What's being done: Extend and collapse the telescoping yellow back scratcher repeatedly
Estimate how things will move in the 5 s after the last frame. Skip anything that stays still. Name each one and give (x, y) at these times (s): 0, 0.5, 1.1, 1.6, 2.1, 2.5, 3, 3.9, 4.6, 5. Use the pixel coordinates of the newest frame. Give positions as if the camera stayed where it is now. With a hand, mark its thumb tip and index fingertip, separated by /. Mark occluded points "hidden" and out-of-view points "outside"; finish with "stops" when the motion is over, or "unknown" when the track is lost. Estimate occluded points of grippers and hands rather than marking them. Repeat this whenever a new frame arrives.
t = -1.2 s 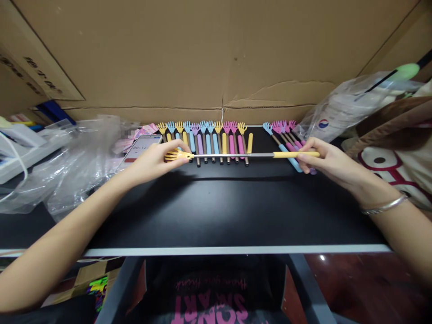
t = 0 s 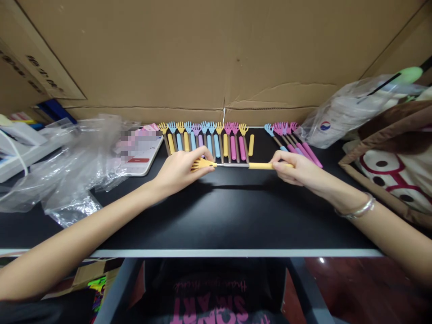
yellow telescoping back scratcher: (242, 166) (243, 153) (242, 159) (237, 159) (250, 151) (250, 152) (249, 162) (258, 151) (243, 150) (237, 148)
left hand: (213, 168)/(209, 164) (209, 159)/(204, 154) (217, 161)/(215, 157) (222, 158)/(214, 159) (206, 152)/(199, 156) (205, 154)/(198, 157) (215, 163)/(207, 164) (177, 151)/(169, 155) (159, 147)/(159, 144) (152, 146)/(148, 144)
right hand: (270, 163)/(276, 168) (273, 150)/(272, 150) (241, 160)/(242, 159) (239, 159)/(246, 161) (266, 153)/(274, 154) (269, 153)/(272, 153) (253, 164)/(252, 161) (294, 156)/(297, 153) (308, 157)/(308, 153) (322, 157)/(319, 154)

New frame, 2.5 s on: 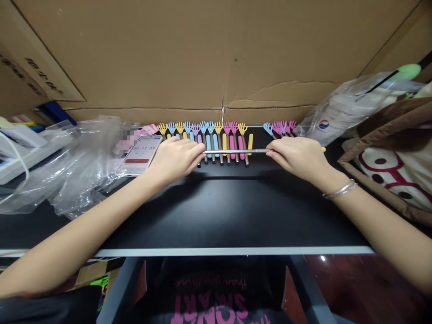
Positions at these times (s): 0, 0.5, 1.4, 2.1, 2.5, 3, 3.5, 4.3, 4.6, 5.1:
yellow telescoping back scratcher: (248, 151) (248, 161) (256, 150) (242, 149) (236, 148) (235, 154) (234, 152) (239, 153) (238, 149) (240, 142)
left hand: (203, 153)/(197, 157) (213, 163)/(206, 164) (176, 151)/(168, 155) (158, 147)/(158, 145) (151, 146)/(147, 144) (147, 155)/(148, 149) (149, 153)/(152, 148) (168, 154)/(171, 149) (165, 149)/(167, 146) (169, 143)/(172, 140)
right hand: (267, 151)/(270, 152) (252, 163)/(250, 160) (293, 154)/(296, 151) (307, 155)/(307, 151) (320, 155)/(318, 152) (319, 164)/(314, 158) (314, 160)/(310, 155) (308, 159)/(305, 152) (316, 156)/(311, 151) (316, 148)/(313, 144)

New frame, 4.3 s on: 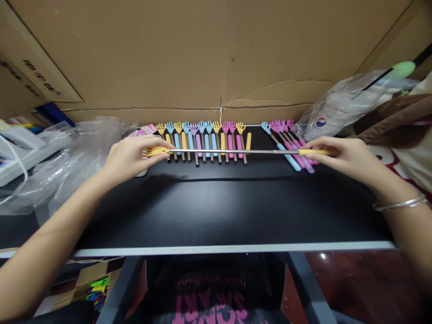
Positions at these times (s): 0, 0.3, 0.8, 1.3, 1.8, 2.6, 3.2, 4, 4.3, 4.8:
yellow telescoping back scratcher: (238, 152) (236, 147) (239, 141) (246, 152) (244, 163) (242, 157) (242, 158) (242, 159) (240, 160) (242, 166)
left hand: (167, 154)/(170, 149) (164, 149)/(165, 145) (167, 142)/(171, 140) (196, 156)/(199, 153) (211, 165)/(217, 160) (205, 163)/(203, 156) (207, 160)/(205, 155) (200, 164)/(203, 153) (201, 166)/(205, 155) (207, 167)/(205, 160)
right hand: (306, 157)/(302, 150) (313, 154)/(309, 148) (313, 146)/(311, 142) (295, 154)/(292, 152) (268, 166)/(267, 165) (266, 160)/(266, 159) (263, 162)/(265, 161) (268, 164)/(267, 156) (268, 165)/(265, 160) (259, 173)/(260, 166)

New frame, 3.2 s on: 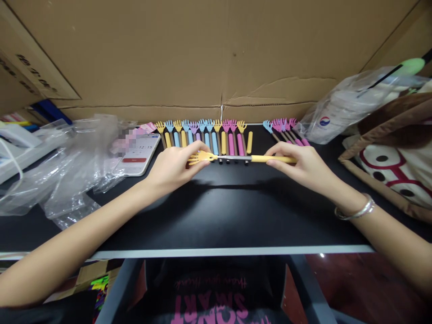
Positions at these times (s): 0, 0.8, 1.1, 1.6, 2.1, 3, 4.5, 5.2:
yellow telescoping back scratcher: (243, 158) (244, 159) (242, 160) (243, 166) (240, 164) (256, 156) (259, 149) (247, 147)
left hand: (207, 160)/(205, 154) (200, 164)/(203, 153) (202, 165)/(205, 155) (208, 167)/(205, 160) (221, 165)/(215, 165) (205, 157)/(192, 161) (174, 150)/(164, 154) (156, 149)/(153, 143)
right hand: (265, 162)/(267, 161) (270, 165)/(269, 156) (270, 165)/(267, 160) (261, 174)/(262, 166) (240, 165)/(243, 163) (282, 154)/(294, 156) (309, 149)/(314, 152) (315, 154)/(316, 147)

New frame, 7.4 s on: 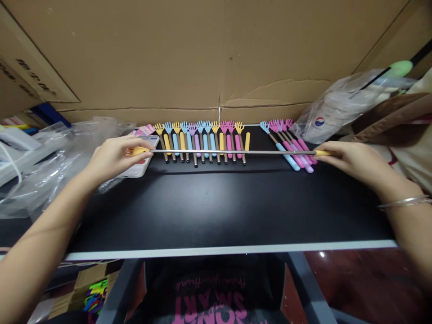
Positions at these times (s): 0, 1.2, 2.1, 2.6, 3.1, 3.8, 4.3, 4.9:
yellow telescoping back scratcher: (235, 152) (239, 147) (236, 144) (238, 146) (247, 154) (244, 159) stops
left hand: (151, 154)/(150, 151) (162, 152)/(161, 146) (156, 141)/(152, 131) (163, 144)/(157, 146) (179, 162)/(174, 158) (189, 167)/(187, 159) (202, 164)/(200, 155) (203, 168)/(198, 157)
right hand: (314, 158)/(314, 155) (321, 148)/(321, 143) (330, 138)/(339, 140) (327, 138)/(338, 140) (316, 151)/(315, 146) (293, 159)/(290, 163) (273, 165)/(270, 170) (273, 163)/(271, 160)

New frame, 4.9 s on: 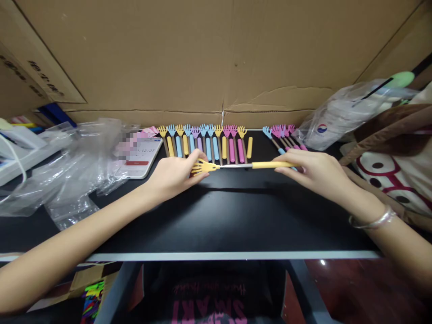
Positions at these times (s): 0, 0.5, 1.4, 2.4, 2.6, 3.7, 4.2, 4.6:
yellow telescoping back scratcher: (244, 166) (240, 167) (238, 171) (249, 157) (248, 161) (258, 152) stops
left hand: (205, 171)/(201, 160) (214, 169)/(211, 164) (224, 165)/(218, 168) (202, 159)/(191, 162) (204, 163)/(193, 166) (182, 158)/(170, 161) (168, 151)/(158, 155) (170, 154)/(166, 156)
right hand: (276, 169)/(273, 166) (247, 169)/(245, 172) (233, 172)/(240, 169) (265, 159)/(273, 159) (259, 163)/(263, 161) (292, 153)/(304, 159) (306, 151)/(318, 156) (303, 157)/(309, 154)

